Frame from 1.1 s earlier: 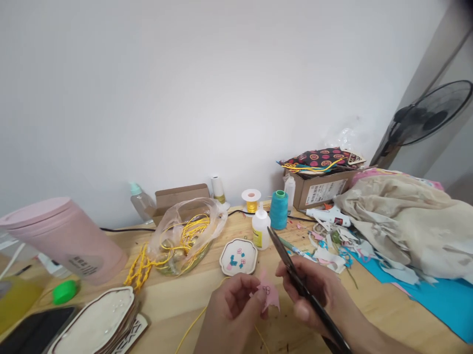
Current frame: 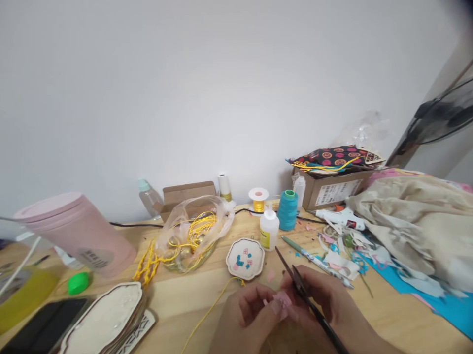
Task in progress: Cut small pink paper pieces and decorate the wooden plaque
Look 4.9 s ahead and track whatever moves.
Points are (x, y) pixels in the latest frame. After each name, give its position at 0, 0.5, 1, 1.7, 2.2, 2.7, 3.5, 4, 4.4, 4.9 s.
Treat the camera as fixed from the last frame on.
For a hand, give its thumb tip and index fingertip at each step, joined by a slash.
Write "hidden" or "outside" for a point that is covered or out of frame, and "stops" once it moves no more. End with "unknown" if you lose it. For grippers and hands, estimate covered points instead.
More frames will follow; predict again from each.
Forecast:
black scissors: (309, 303) (310, 306) (309, 314) (294, 305) (293, 304) (291, 305) (293, 307) (294, 308) (294, 311) (296, 317)
small pink paper piece: (284, 303) (262, 283) (270, 297) (268, 292) (269, 293) (270, 293) (260, 288) (261, 290) (260, 291) (259, 300)
left hand: (288, 297)/(285, 306) (267, 280)/(263, 284) (274, 283)/(273, 302) (272, 277)/(272, 302) unknown
right hand: (282, 314)/(283, 300) (291, 327)/(290, 313) (301, 336)/(291, 331) (287, 335)/(293, 329) (288, 330)/(300, 331) (286, 328)/(306, 337) (291, 335)/(292, 334) (288, 348)/(293, 338) (294, 348)/(301, 342) outside/(304, 343)

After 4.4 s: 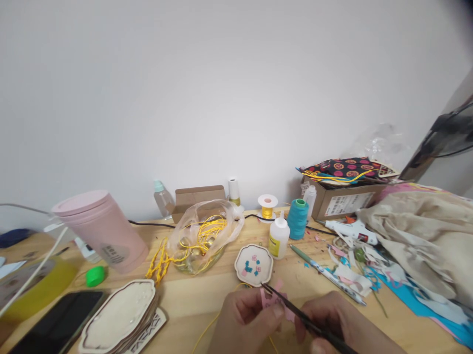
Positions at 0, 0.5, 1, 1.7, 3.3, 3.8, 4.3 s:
left hand: (290, 299)/(294, 316) (295, 309)/(295, 325) (286, 289)/(289, 314) (285, 294)/(288, 313) unknown
right hand: outside outside (305, 345)/(309, 344) outside/(306, 350) (311, 343)/(317, 351) unknown

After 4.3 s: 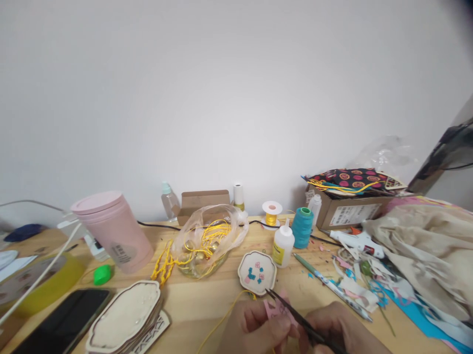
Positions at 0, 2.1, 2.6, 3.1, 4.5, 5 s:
black scissors: (307, 328) hidden hidden (323, 291) (322, 303) (320, 307)
small pink paper piece: (277, 309) hidden (240, 291) (259, 286) (280, 307) (291, 319)

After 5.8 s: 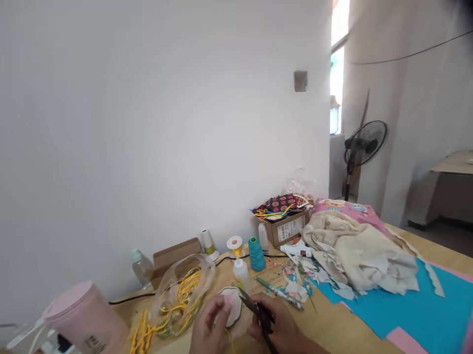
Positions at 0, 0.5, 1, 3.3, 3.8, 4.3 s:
black scissors: (261, 316) (273, 319) (273, 332) hidden hidden hidden
small pink paper piece: (227, 303) (237, 309) (235, 315) (236, 321) stops
left hand: (234, 304)/(235, 305) (239, 311)/(241, 309) (237, 313)/(242, 318) (239, 315)/(248, 341) stops
right hand: (252, 327)/(246, 311) (261, 330)/(254, 323) (256, 337)/(259, 340) unknown

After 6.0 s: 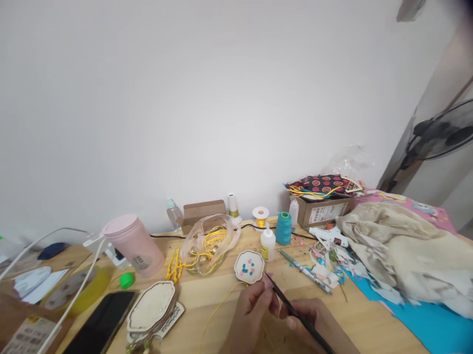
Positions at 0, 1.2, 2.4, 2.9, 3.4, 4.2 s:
black scissors: (294, 313) (298, 320) hidden hidden (291, 316) (298, 322)
left hand: (273, 284)/(280, 309) (270, 291)/(272, 323) (270, 283)/(276, 301) (275, 290)/(274, 296) (273, 291)/(273, 299) (274, 291)/(275, 304)
right hand: (287, 319)/(290, 332) (291, 331)/(299, 342) unknown

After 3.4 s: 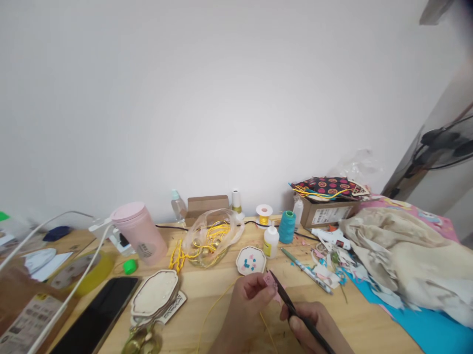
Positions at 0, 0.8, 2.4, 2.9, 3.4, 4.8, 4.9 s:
black scissors: (294, 312) (301, 317) (299, 321) (295, 317) (293, 316) (295, 320) (295, 320)
right hand: (290, 315)/(281, 329) (292, 326)/(302, 338) (298, 330)/(297, 347) (292, 324)/(288, 337) (289, 325)/(293, 339) (288, 335)/(284, 335) (288, 336)/(283, 335)

